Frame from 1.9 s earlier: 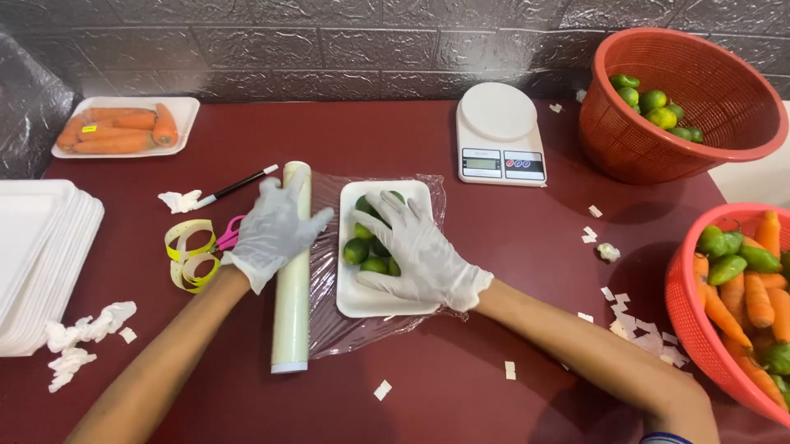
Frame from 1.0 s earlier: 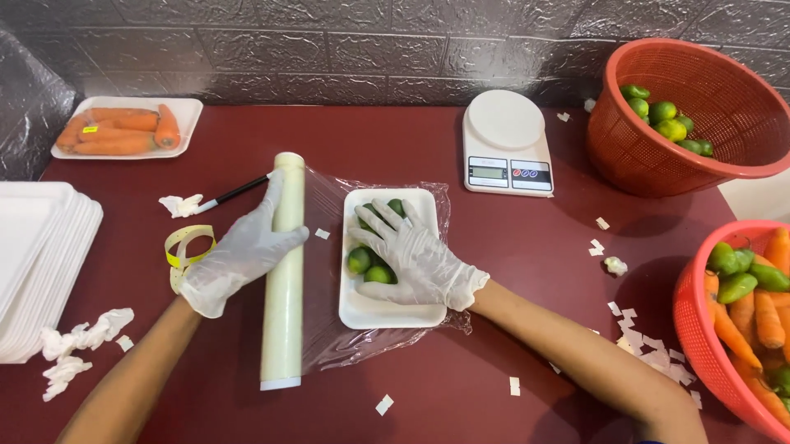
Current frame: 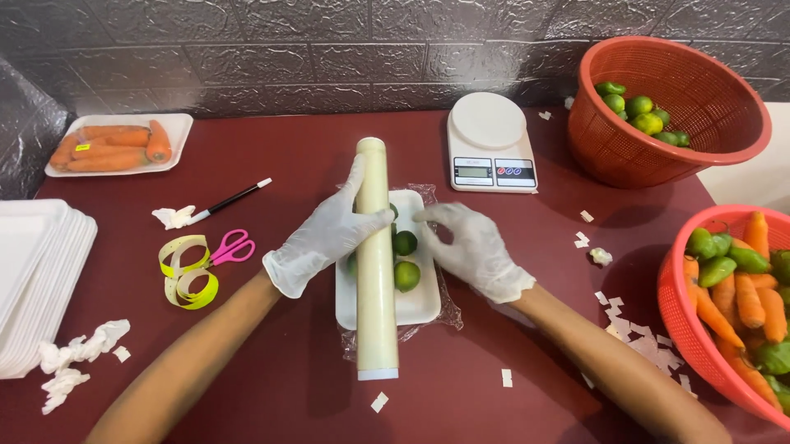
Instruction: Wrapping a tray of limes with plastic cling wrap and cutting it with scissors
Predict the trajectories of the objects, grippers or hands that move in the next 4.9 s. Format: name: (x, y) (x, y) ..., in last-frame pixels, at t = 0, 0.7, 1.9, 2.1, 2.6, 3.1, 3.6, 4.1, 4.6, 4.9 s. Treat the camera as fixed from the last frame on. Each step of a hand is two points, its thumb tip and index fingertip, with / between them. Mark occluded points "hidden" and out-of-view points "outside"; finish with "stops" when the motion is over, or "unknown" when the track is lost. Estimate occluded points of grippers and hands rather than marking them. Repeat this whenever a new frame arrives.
cling wrap roll: (374, 259) (402, 261) (408, 264) (409, 265) (434, 257) (466, 249) (477, 259) (471, 259) stops
left hand: (409, 215)/(369, 152) (435, 237)/(405, 169) (382, 230)/(388, 196) (382, 234)/(390, 196) (394, 241)/(392, 202) (396, 243)/(394, 204) (395, 245)/(390, 205) (361, 192)/(369, 177) (346, 190)/(353, 185) (342, 195)/(354, 197)
right hand: (421, 230)/(416, 221) (414, 251)/(417, 239) (420, 223)/(420, 237) (387, 240)/(416, 233) (394, 231)/(429, 225) (434, 205)/(452, 215) (458, 204)/(480, 173) (451, 220)/(463, 181) (448, 228)/(437, 192) (445, 229)/(429, 210)

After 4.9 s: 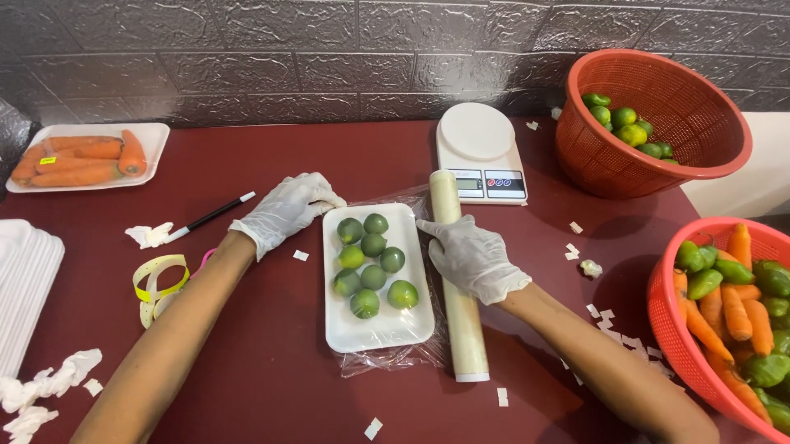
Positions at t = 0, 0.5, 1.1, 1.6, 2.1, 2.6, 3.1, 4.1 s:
left hand: (329, 208)/(340, 210) (319, 211)/(337, 204) (402, 205)/(412, 204) (401, 217)/(401, 213) (410, 220)/(412, 216) (424, 271)/(419, 264) (435, 321)/(426, 308) (323, 360)/(333, 364)
right hand: (435, 243)/(419, 223) (430, 244)/(420, 227) (426, 250)/(415, 221) (424, 251)/(413, 234) (423, 248)/(418, 228) (439, 280)/(432, 248) (440, 277)/(430, 245) (437, 347)/(430, 333)

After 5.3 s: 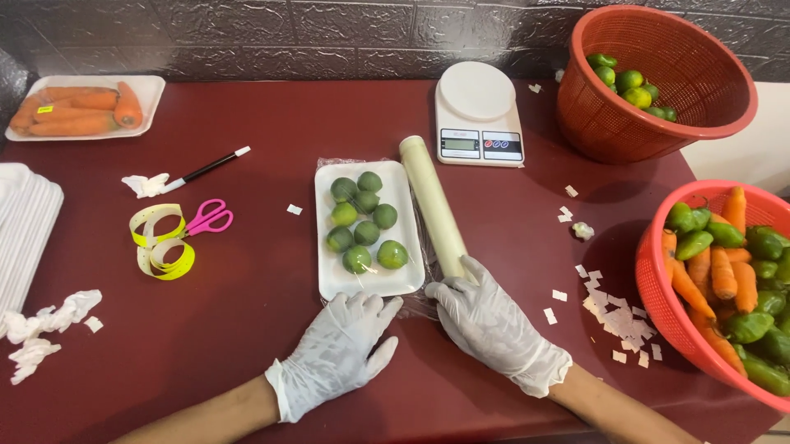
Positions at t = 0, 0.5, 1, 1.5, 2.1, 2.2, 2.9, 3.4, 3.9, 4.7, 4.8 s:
cling wrap roll: (441, 223) (441, 223) (442, 224) (444, 222) (447, 223) (444, 215) (380, 180) (380, 186) (380, 182) (388, 181) (387, 179)
white tray of limes: (368, 229) (368, 229) (368, 229) (368, 229) (369, 234) (367, 234) (360, 255) stops
left hand: (395, 338)/(397, 294) (383, 345)/(393, 302) (407, 333)/(407, 290) (407, 323)/(422, 272) (331, 175)/(338, 168) (316, 178)/(326, 169) (248, 255)/(253, 233) (180, 234)/(158, 205) (288, 205)/(304, 179) (351, 180)/(363, 162) (353, 177)/(364, 161)
right hand: (448, 296)/(436, 296) (444, 301)/(422, 293) (440, 295)/(430, 300) (435, 283)/(426, 277) (425, 223)/(435, 175) (421, 217)/(435, 179) (381, 191)/(357, 154) (469, 224)/(454, 189) (452, 209)/(451, 199) (473, 223)/(441, 204) (459, 221)/(447, 208)

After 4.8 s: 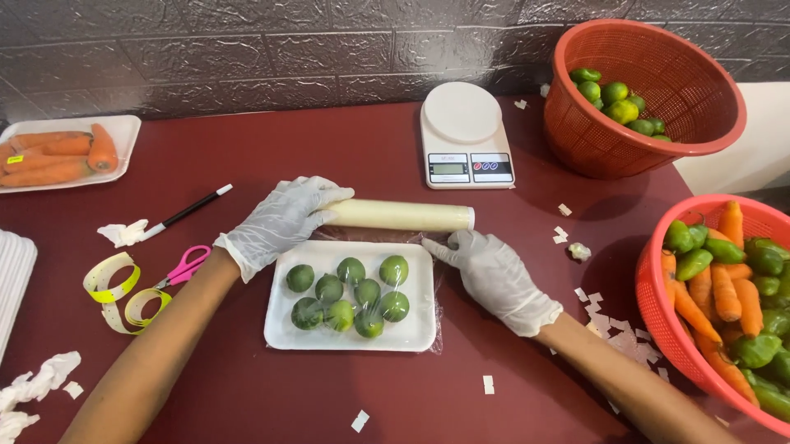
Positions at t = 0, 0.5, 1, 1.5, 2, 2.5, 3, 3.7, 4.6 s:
pink scissors: (184, 269) (184, 269) (184, 269) (186, 273) (248, 217) (459, 333) (435, 310) (491, 226) (494, 240)
left hand: (340, 215)/(350, 197) (342, 213)/(352, 195) (332, 210)/(345, 191) (189, 260)/(189, 247) (267, 217)/(271, 206) (459, 331)/(445, 320) (473, 338)/(459, 332) (350, 218)/(362, 204) (354, 211)/(365, 204)
right hand: (452, 252)/(439, 239) (499, 243)/(487, 225) (500, 270)/(498, 242) (466, 245)/(471, 235) (470, 241)/(466, 230) (435, 308)/(429, 320) (453, 340)/(426, 342) (499, 245)/(493, 213) (509, 256)/(491, 224)

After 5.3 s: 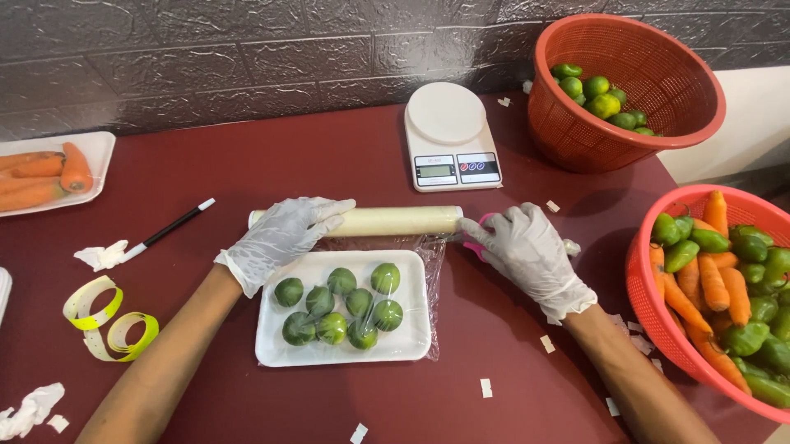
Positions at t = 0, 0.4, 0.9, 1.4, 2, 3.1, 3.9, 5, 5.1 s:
pink scissors: (467, 239) (457, 240) (446, 239) (442, 232) (418, 238) (407, 237) (390, 239) (370, 237) (372, 237)
left hand: (342, 220)/(353, 211) (342, 220)/(352, 211) (341, 221)/(352, 212) (340, 219)/(352, 211) (339, 220)/(351, 212) (340, 221)/(351, 212) (339, 219)/(351, 209) (334, 209)/(345, 200) (322, 192)/(340, 178)
right hand: (482, 253)/(463, 224) (484, 237)/(488, 234) (449, 236)/(457, 231) (443, 231)/(471, 228) (420, 238)/(441, 234) (412, 231)/(431, 230) (393, 232)/(406, 225) (372, 234)/(393, 227) (384, 240)/(390, 227)

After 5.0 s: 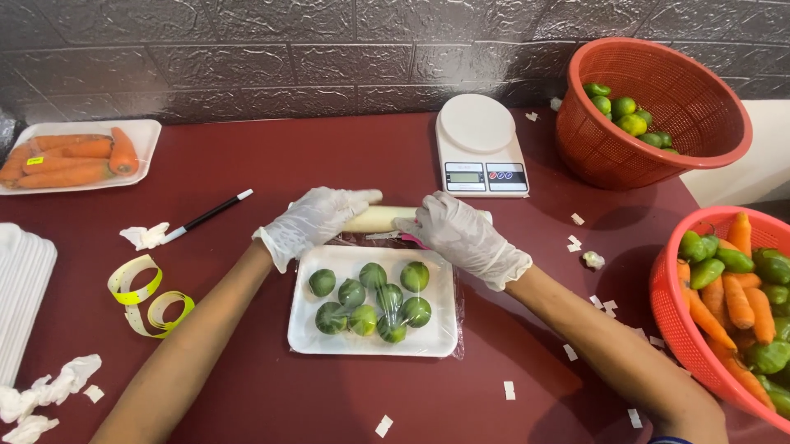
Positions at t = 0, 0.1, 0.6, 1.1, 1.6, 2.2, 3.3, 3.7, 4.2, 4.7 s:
cling wrap roll: (386, 220) (386, 220) (382, 216) (383, 216) (383, 217) (383, 217) (383, 219) (383, 219) (384, 217) (352, 200)
pink scissors: (402, 236) (403, 236) (385, 231) (370, 231) (373, 232) (358, 233) (347, 232) (340, 231) (334, 220) (475, 236)
left hand: (370, 206)/(380, 198) (362, 189)/(378, 177) (344, 205)/(358, 191) (339, 204)/(353, 193) (335, 200)/(351, 190) (332, 198)/(348, 191) (328, 190)/(345, 187) (322, 187)/(340, 185) (319, 183)/(337, 183) (293, 163)/(300, 154)
right hand: (404, 233)/(425, 228) (414, 240)/(421, 228) (385, 229)/(405, 225) (368, 230)/(391, 225) (368, 224)/(394, 220) (366, 211)/(379, 223) (358, 210)/(363, 220) (350, 208)/(359, 219) (352, 200)/(357, 212) (489, 254)/(494, 227)

